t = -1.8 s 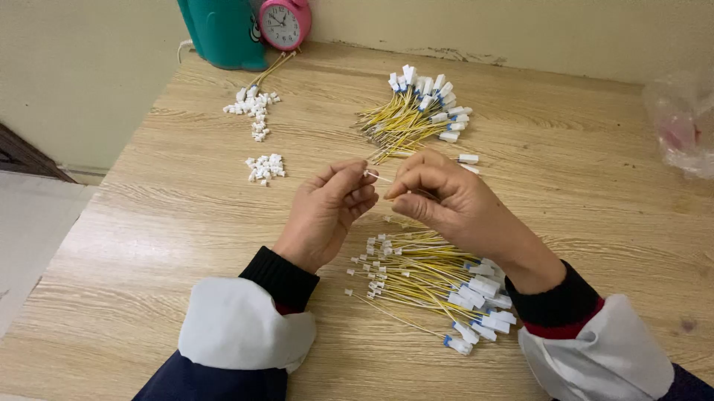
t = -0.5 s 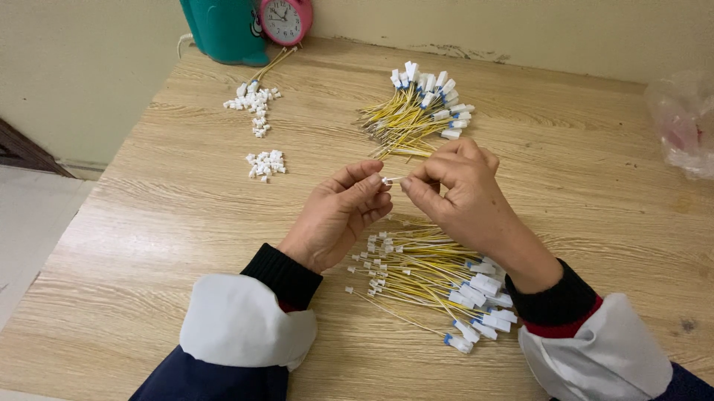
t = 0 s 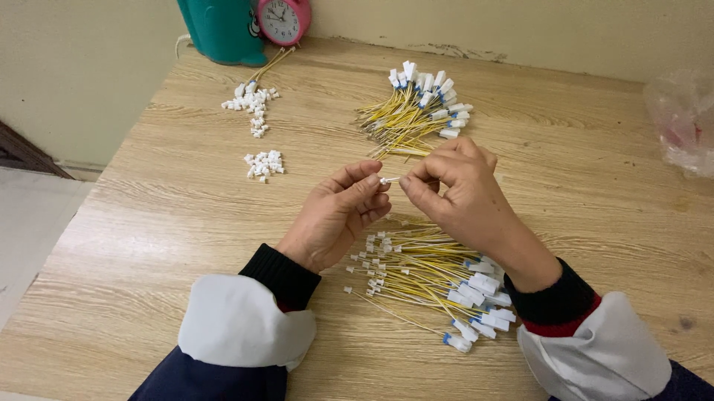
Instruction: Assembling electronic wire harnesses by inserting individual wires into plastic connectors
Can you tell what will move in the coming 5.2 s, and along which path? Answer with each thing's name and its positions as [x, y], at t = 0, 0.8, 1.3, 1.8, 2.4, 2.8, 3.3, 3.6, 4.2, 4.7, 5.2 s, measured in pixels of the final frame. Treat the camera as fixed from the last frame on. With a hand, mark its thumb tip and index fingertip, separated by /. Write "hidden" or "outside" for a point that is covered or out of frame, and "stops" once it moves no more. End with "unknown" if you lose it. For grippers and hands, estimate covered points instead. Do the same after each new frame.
yellow and white wire harness: [402, 180] [425, 186] [422, 222] [435, 218] [437, 220] [439, 227] [436, 225] [436, 225] [436, 225] [436, 225] hidden
yellow and white wire harness: hidden hidden [425, 155] [425, 155] [429, 157] [429, 157] [439, 146] [418, 188] [411, 189] stops
left hand: [374, 178]/[378, 168] [379, 183]/[379, 171] [377, 198]/[387, 191] [403, 228]/[407, 209] [402, 235]/[408, 241] [405, 245]/[413, 243] [382, 181]/[381, 157] [406, 199]/[400, 171] [388, 194]/[388, 198] [383, 196]/[385, 198] [388, 191]/[390, 193]
right hand: [404, 176]/[412, 193] [397, 181]/[404, 195] [434, 222]/[433, 214] [466, 174]/[468, 165] [466, 179]/[469, 173] [465, 181]/[472, 171] [493, 163]/[492, 165] [442, 183]/[437, 188] [447, 181]/[450, 196] [436, 168]/[434, 153] [409, 188]/[407, 191]

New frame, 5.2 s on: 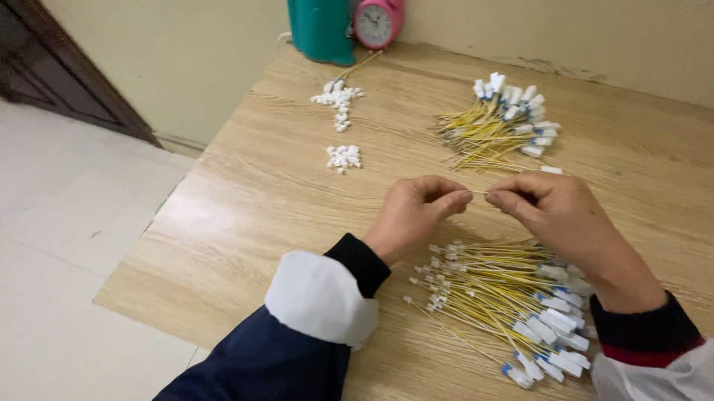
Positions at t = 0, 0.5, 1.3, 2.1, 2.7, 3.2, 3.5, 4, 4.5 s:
left hand: [468, 198]/[469, 199] [345, 171]/[336, 167] [430, 175]/[433, 165] [444, 176]/[458, 181] [445, 175]/[457, 180] [445, 174]/[458, 188] stops

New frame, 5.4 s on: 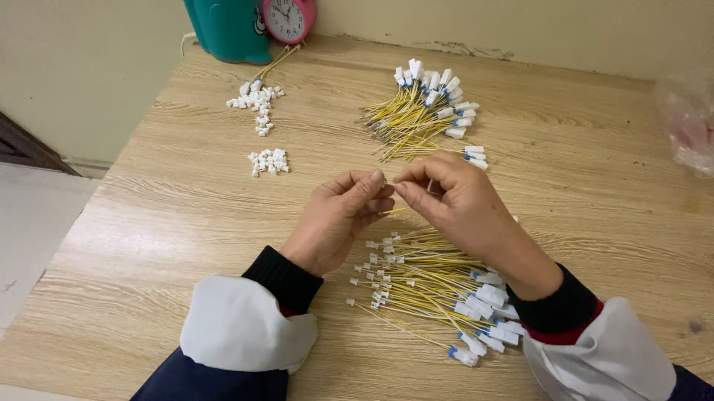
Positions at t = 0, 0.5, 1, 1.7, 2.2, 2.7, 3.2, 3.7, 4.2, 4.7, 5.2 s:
yellow and white wire harness: [426, 190] [406, 191] [420, 191] [419, 191] [419, 190] [422, 194] [432, 193] [441, 221] [445, 225] [444, 226] [439, 228]
small white plastic connector: [387, 183] [370, 175] [382, 184] [383, 185] [385, 186] [388, 188] [392, 188] hidden hidden hidden hidden
left hand: [379, 172]/[382, 184] [363, 164]/[370, 177] [373, 171]/[382, 185] [373, 172]/[385, 188] [373, 173]/[385, 188] [378, 176]/[386, 190] [388, 177]/[390, 189] [400, 213]/[396, 220] [419, 240]/[415, 228] [417, 243]/[419, 240] [413, 228]/[416, 221]
right hand: [402, 183]/[398, 183] [390, 198]/[393, 212] [398, 183]/[406, 198] [400, 189]/[405, 199] [402, 189]/[409, 200] [400, 191]/[409, 201] [411, 192]/[408, 192] [477, 169]/[472, 167] [479, 171]/[481, 157] [473, 174]/[474, 154] [474, 168]/[472, 149]

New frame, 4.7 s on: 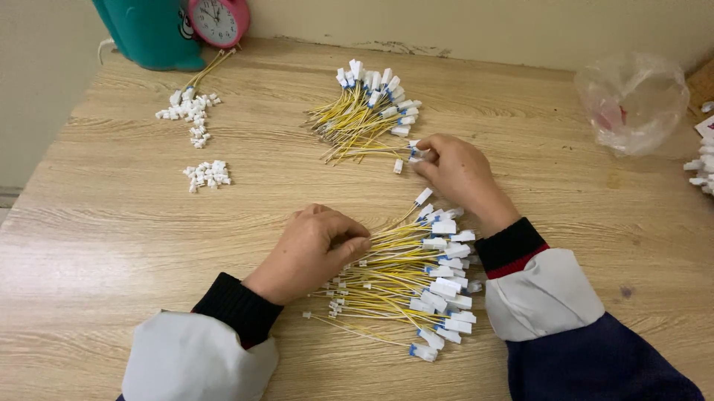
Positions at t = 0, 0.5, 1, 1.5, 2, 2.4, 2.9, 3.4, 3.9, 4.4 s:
yellow and white wire harness: [377, 149] [376, 149] [360, 153] [338, 187] [335, 188] [361, 169] [360, 167] [360, 202] [367, 195] [367, 194]
left hand: [369, 243]/[371, 239] [363, 229]/[366, 221] [331, 189]/[323, 165] [337, 192]/[337, 185] [329, 188]/[326, 203] [316, 184]/[315, 192] [307, 180]/[310, 190] [345, 205]/[347, 203] [294, 171]/[292, 156] [234, 184]/[232, 178]
right hand: [420, 169]/[419, 150] [419, 163]/[416, 145] [400, 140]/[404, 138] [363, 184]/[349, 164] [372, 177]/[363, 158] [411, 152]/[404, 128] [412, 151]/[401, 134] [350, 209]/[347, 203] [358, 197]/[358, 192] [356, 198]/[356, 188]

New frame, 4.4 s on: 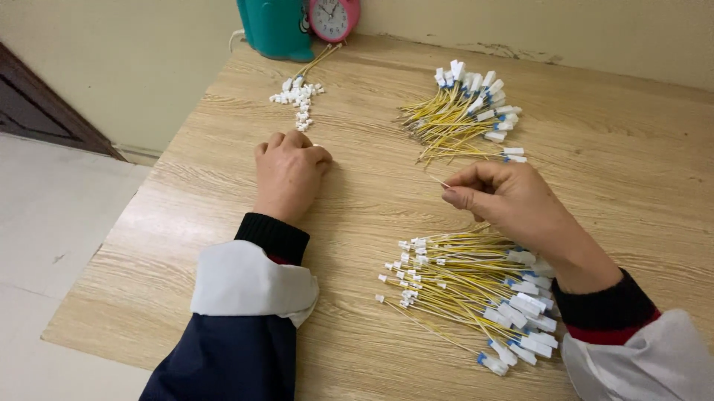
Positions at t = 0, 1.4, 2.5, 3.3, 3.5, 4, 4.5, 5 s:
left hand: [327, 167]/[326, 162] [417, 182]/[414, 171] [418, 185]/[423, 173] [419, 188]/[423, 179] [419, 187]/[421, 180] [422, 190]/[422, 182] [419, 187]/[420, 177] [407, 178]/[411, 170]

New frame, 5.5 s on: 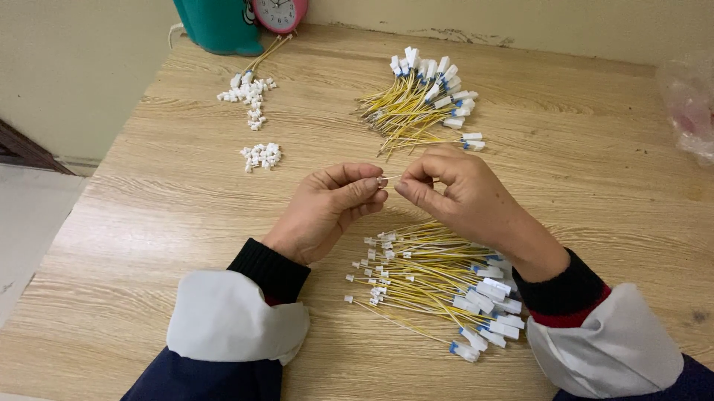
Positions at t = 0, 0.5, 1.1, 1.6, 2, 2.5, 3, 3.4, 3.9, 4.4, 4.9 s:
yellow and white wire harness: [417, 182] [419, 181] [419, 183] [424, 188] [426, 204] [436, 222] hidden hidden hidden hidden hidden
yellow and white wire harness: [430, 139] [430, 139] [430, 139] [430, 139] [430, 139] [431, 141] [430, 145] [429, 144] [445, 132] [410, 158] [389, 189]
left hand: [375, 182]/[378, 173] [375, 183]/[380, 174] [376, 183]/[381, 175] [383, 189]/[385, 180] [384, 201]/[387, 193] [396, 219]/[400, 218] [393, 214]/[397, 213] [392, 214]/[397, 212] [372, 182]/[376, 172] [359, 165]/[358, 146] [389, 192]/[387, 199]
right hand: [397, 182]/[404, 190] [399, 179]/[405, 191] [401, 178]/[408, 190] [394, 182]/[403, 190] [450, 176]/[447, 173] [474, 147]/[469, 139] [471, 149]/[472, 134] [473, 152]/[472, 144] [500, 124]/[498, 102] [464, 161]/[447, 111] [424, 186]/[408, 149]

